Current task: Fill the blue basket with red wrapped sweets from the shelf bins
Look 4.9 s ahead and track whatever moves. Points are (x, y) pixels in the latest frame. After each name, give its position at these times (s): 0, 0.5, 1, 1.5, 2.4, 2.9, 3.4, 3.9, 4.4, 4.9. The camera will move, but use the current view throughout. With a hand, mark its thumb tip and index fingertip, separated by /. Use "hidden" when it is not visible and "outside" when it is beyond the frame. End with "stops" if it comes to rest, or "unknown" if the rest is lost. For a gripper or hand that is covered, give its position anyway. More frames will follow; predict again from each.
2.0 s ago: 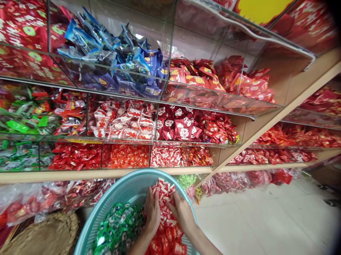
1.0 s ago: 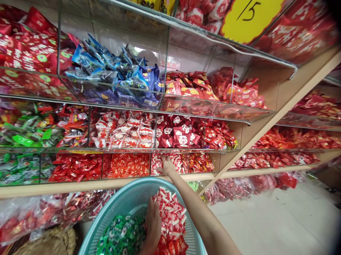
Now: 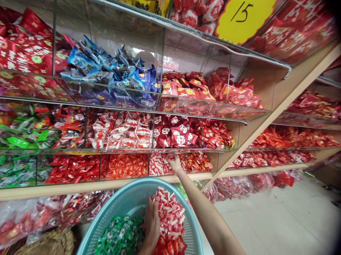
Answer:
handful of red-and-white wrapped sweets: (171, 159) (176, 187) (171, 205) (175, 198) hidden hidden hidden hidden hidden hidden
right hand: (167, 158)/(167, 155) (174, 187)/(174, 184) (174, 209)/(168, 205) (177, 198)/(173, 195) (171, 187)/(172, 188) (172, 188)/(172, 189) (180, 189)/(179, 189) (182, 198)/(180, 197) (177, 180)/(176, 177) (155, 175)/(165, 161)

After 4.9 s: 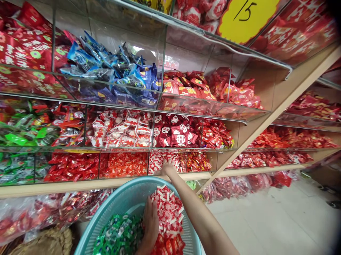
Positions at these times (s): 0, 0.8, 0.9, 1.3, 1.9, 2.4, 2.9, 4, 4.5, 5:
handful of red-and-white wrapped sweets: hidden (166, 164) (168, 163) (173, 162) (172, 163) (176, 185) (164, 196) hidden hidden hidden
right hand: (154, 174)/(164, 161) (162, 173)/(162, 166) (162, 172)/(163, 166) (166, 159)/(168, 159) (172, 156)/(172, 157) (171, 187)/(172, 184) (162, 200)/(160, 195) (179, 201)/(176, 196) (170, 197)/(167, 193) (170, 197)/(168, 193)

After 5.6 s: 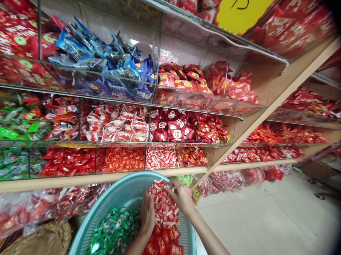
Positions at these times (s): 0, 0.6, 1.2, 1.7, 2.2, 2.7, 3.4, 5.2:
right hand: (169, 187)/(168, 185) (182, 202)/(179, 196) (183, 218)/(178, 213) (169, 207)/(165, 201) (156, 197)/(154, 192) (165, 191)/(163, 190) (185, 212)/(187, 216) (159, 167)/(153, 161)

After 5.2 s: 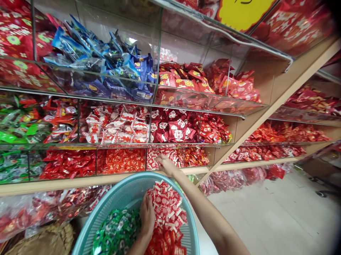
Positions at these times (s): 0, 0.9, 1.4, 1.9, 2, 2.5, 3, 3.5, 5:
handful of red-and-white wrapped sweets: hidden hidden (155, 153) (165, 153) (164, 154) (174, 175) (173, 206) hidden hidden

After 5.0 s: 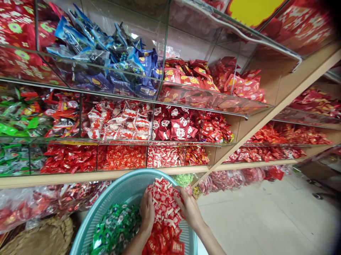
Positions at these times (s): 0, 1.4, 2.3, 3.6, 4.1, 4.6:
blue plastic basket: (135, 223) (135, 223) (135, 223) (128, 245) (126, 246) (134, 224)
left hand: (148, 194)/(149, 189) (148, 193)/(149, 189) (148, 193)/(147, 189) (156, 196)/(154, 193) (158, 204)/(157, 199) (153, 201)/(151, 197)
right hand: (177, 196)/(175, 188) (172, 182)/(169, 180) (173, 185)/(170, 184) unknown

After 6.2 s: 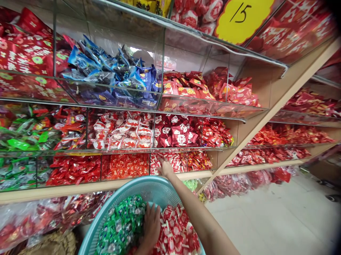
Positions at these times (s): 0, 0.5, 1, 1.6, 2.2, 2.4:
handful of red-and-white wrapped sweets: (161, 165) (166, 161) (176, 179) (176, 228) hidden hidden
left hand: (155, 216)/(159, 208) (156, 211)/(157, 205) (156, 208)/(155, 204) (156, 210)/(158, 206) (157, 209)/(158, 204) (159, 208)/(159, 205)
right hand: (158, 168)/(158, 158) (162, 160)/(164, 158) (172, 176)/(171, 173) (178, 239)/(170, 235) (185, 232)/(176, 223) (185, 230)/(183, 222)

